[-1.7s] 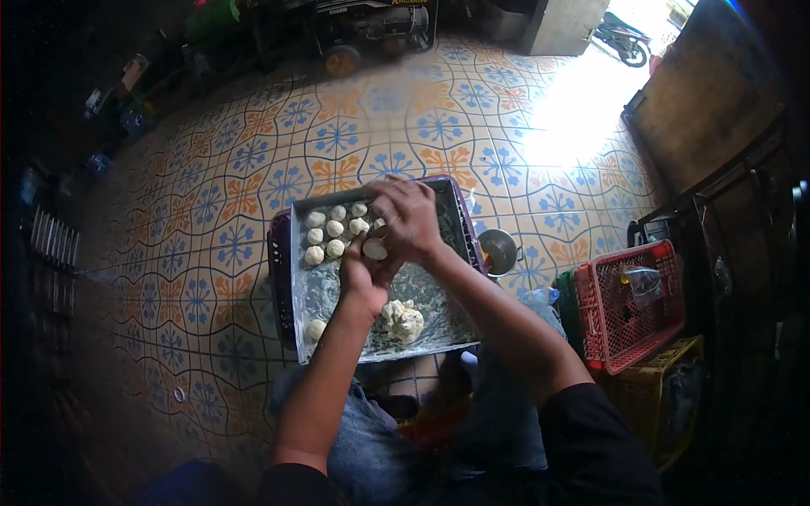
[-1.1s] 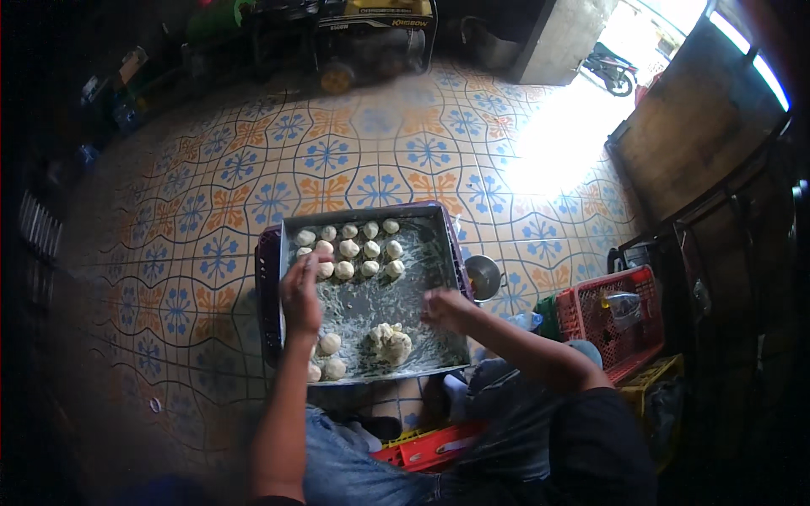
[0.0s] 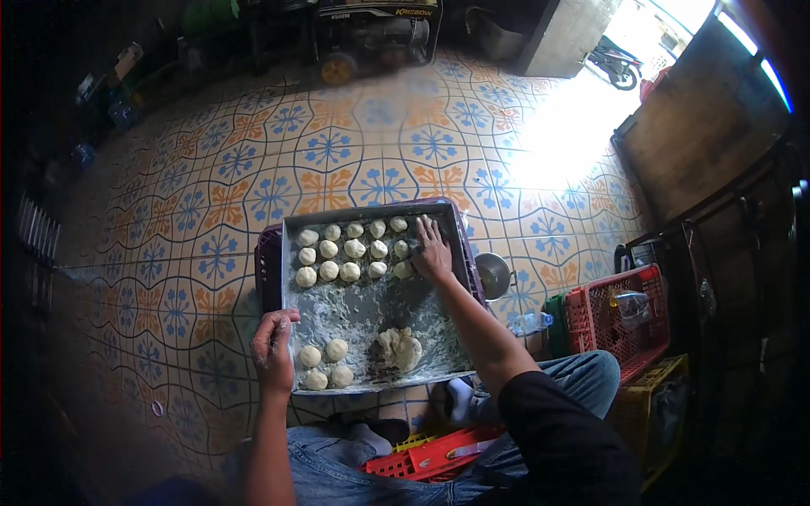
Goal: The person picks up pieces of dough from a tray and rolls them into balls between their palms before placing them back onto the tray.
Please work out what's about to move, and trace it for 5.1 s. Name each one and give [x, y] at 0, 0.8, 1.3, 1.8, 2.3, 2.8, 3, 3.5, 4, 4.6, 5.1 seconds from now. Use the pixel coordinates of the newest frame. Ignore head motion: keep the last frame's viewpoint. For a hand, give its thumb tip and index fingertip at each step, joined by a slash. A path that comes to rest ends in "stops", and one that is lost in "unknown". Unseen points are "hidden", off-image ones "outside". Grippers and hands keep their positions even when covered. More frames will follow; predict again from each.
left hand: [283, 321]/[294, 322] [315, 372]/[317, 366] [398, 374]/[382, 346] [400, 364]/[394, 347] [367, 323]/[359, 309] [357, 256]/[342, 238] [360, 257]/[346, 242] [344, 253]/[342, 248] [348, 248]/[347, 237] [347, 254]/[348, 251] [340, 256]/[340, 250]
right hand: [417, 256]/[419, 220] [398, 346]/[397, 338] [403, 352]/[399, 341] [419, 380]/[415, 370] [439, 345]/[440, 350] [430, 342]/[434, 343] [434, 339]/[438, 341] [434, 338]/[437, 341] [433, 339]/[435, 342] stops

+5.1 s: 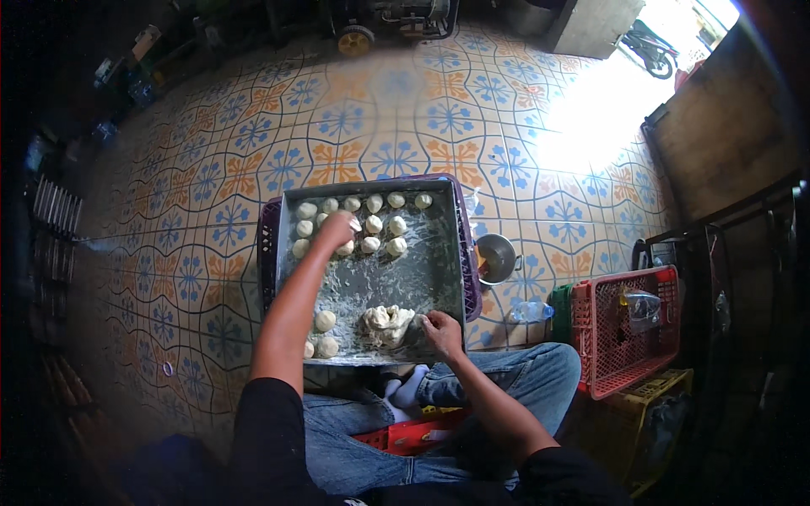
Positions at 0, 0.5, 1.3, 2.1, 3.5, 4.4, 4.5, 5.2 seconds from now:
small dough ball: [353, 224] [302, 261] [348, 352] hidden hidden [385, 312] [382, 310] hidden
left hand: [341, 228]/[342, 221] [292, 253]/[304, 247] [334, 319]/[346, 323] [377, 363]/[374, 321] [366, 324]/[389, 312] [365, 289]/[397, 273] [364, 286]/[394, 268] [402, 322]/[399, 291]
right hand: [417, 319]/[421, 319] [421, 316]/[425, 316] [411, 333]/[412, 326] [369, 357]/[351, 325] [372, 350]/[360, 329] [415, 308]/[408, 284] [445, 278]/[432, 255] [396, 325]/[379, 304]

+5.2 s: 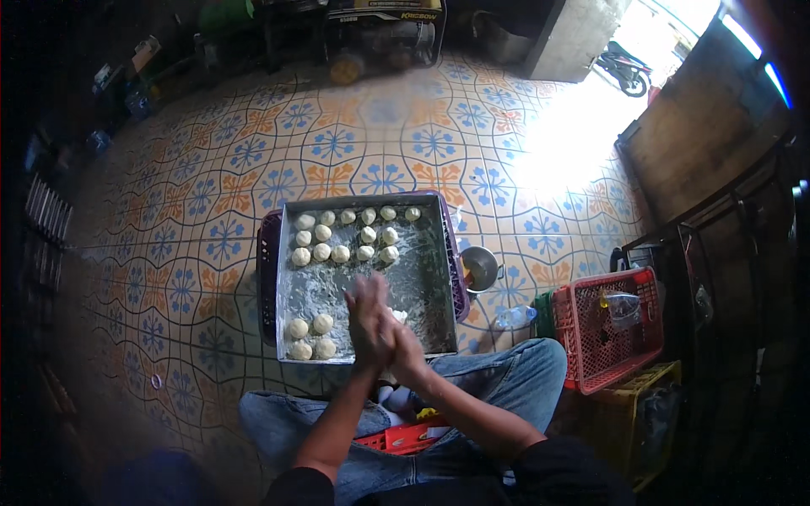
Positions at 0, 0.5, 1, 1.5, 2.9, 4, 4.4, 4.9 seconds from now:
large lump of dough: [397, 320] [397, 320] [397, 320] [397, 320] [386, 336] [358, 349] stops
small dough ball: hidden hidden [413, 262] [413, 238] stops
left hand: [404, 312]/[400, 285] [394, 302]/[402, 279] [350, 314]/[340, 293] [323, 334]/[316, 317] [402, 335]/[399, 321] [365, 324]/[372, 317] [344, 322]/[344, 324] [299, 332]/[297, 321]
right hand: [398, 316]/[381, 300] [376, 324]/[362, 311] [423, 255]/[418, 251] [425, 245]/[429, 223] [450, 317]/[440, 316] [378, 343]/[374, 328] [408, 316]/[400, 305] [425, 321]/[423, 316]

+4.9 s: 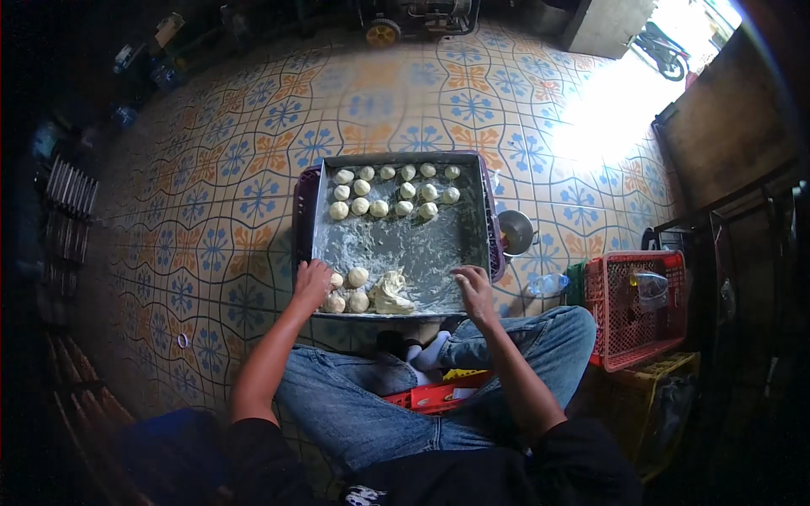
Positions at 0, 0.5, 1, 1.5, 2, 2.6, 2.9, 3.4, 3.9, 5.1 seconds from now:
piece of dough: [333, 280] [316, 279] [292, 269] [299, 260] [331, 209] [420, 216] [425, 239] [299, 245] [311, 230] hidden
left hand: [333, 286]/[331, 275] [317, 287]/[315, 278] [290, 277]/[288, 265] [294, 267]/[291, 255] [338, 278]/[319, 229] [386, 235]/[422, 226] [382, 221]/[397, 221] [290, 240]/[299, 248] [309, 230]/[317, 230] [421, 272]/[407, 224]
right hand: [461, 278]/[459, 272] [441, 289]/[440, 283] [435, 294]/[434, 288] [316, 272]/[313, 258] [348, 212]/[336, 195] [420, 211]/[416, 204] [438, 248]/[433, 243] [503, 259]/[495, 258] [438, 280]/[439, 280] [418, 276]/[405, 250]

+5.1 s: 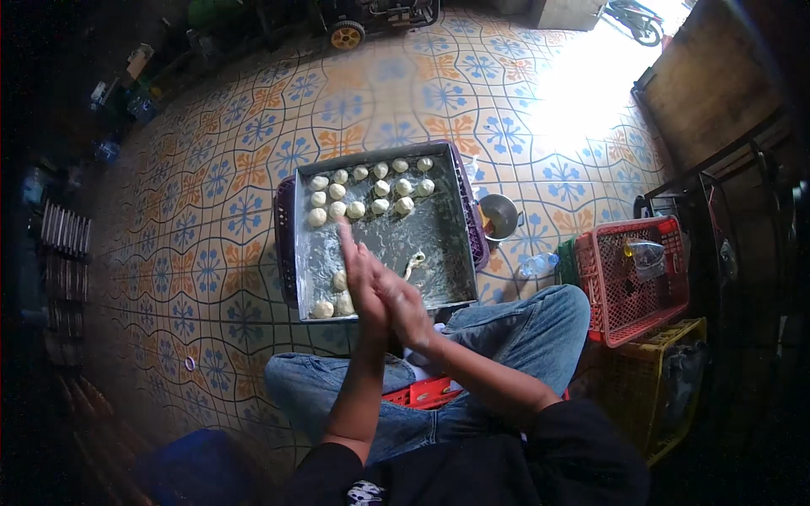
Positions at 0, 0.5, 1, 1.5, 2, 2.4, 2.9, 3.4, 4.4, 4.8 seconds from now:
large lump of dough: [375, 290] [375, 290] [375, 290] [375, 290] [375, 290] [375, 290] [392, 286] [385, 282] [379, 287] [379, 287]
left hand: [384, 271]/[367, 225] [406, 271]/[426, 252] [384, 265]/[414, 250] [398, 293]/[414, 277] [357, 274]/[368, 285] [396, 273]/[390, 262] [400, 280]/[394, 280] [382, 286]/[376, 277] [369, 291]/[358, 287] [378, 301]/[357, 277]
right hand: [385, 275]/[372, 251] [393, 266]/[380, 240] [393, 278]/[380, 250] [400, 328]/[388, 292] [430, 268]/[420, 256] [423, 273]/[421, 265] [445, 244]/[443, 240] [426, 260]/[428, 255] [431, 268]/[433, 258] [437, 267]/[432, 261]

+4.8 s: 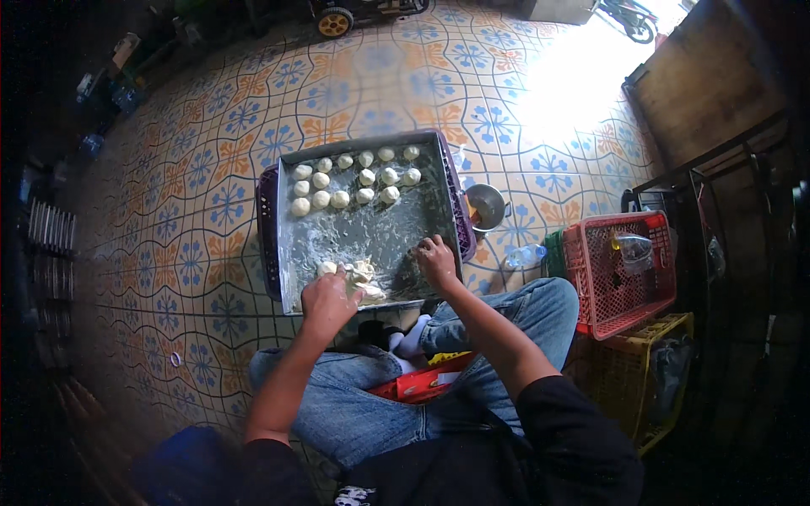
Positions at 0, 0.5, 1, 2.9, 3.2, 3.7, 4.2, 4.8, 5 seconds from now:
piece of dough: hidden hidden [380, 277] hidden hidden hidden hidden hidden [389, 246]
left hand: [360, 295]/[339, 270] [364, 296]/[351, 277] [361, 257]/[382, 258] [401, 277]/[396, 240] [406, 274]/[396, 236] [377, 268]/[383, 234] [359, 274]/[396, 244] [320, 267]/[383, 234] [324, 270]/[386, 242]
right hand: [420, 259]/[415, 252] [410, 264]/[410, 250] [399, 256]/[391, 263] [416, 239]/[397, 220] [402, 240]/[399, 215] [395, 266]/[378, 226] [370, 279]/[353, 253] [359, 295]/[348, 269] [368, 258]/[359, 244]

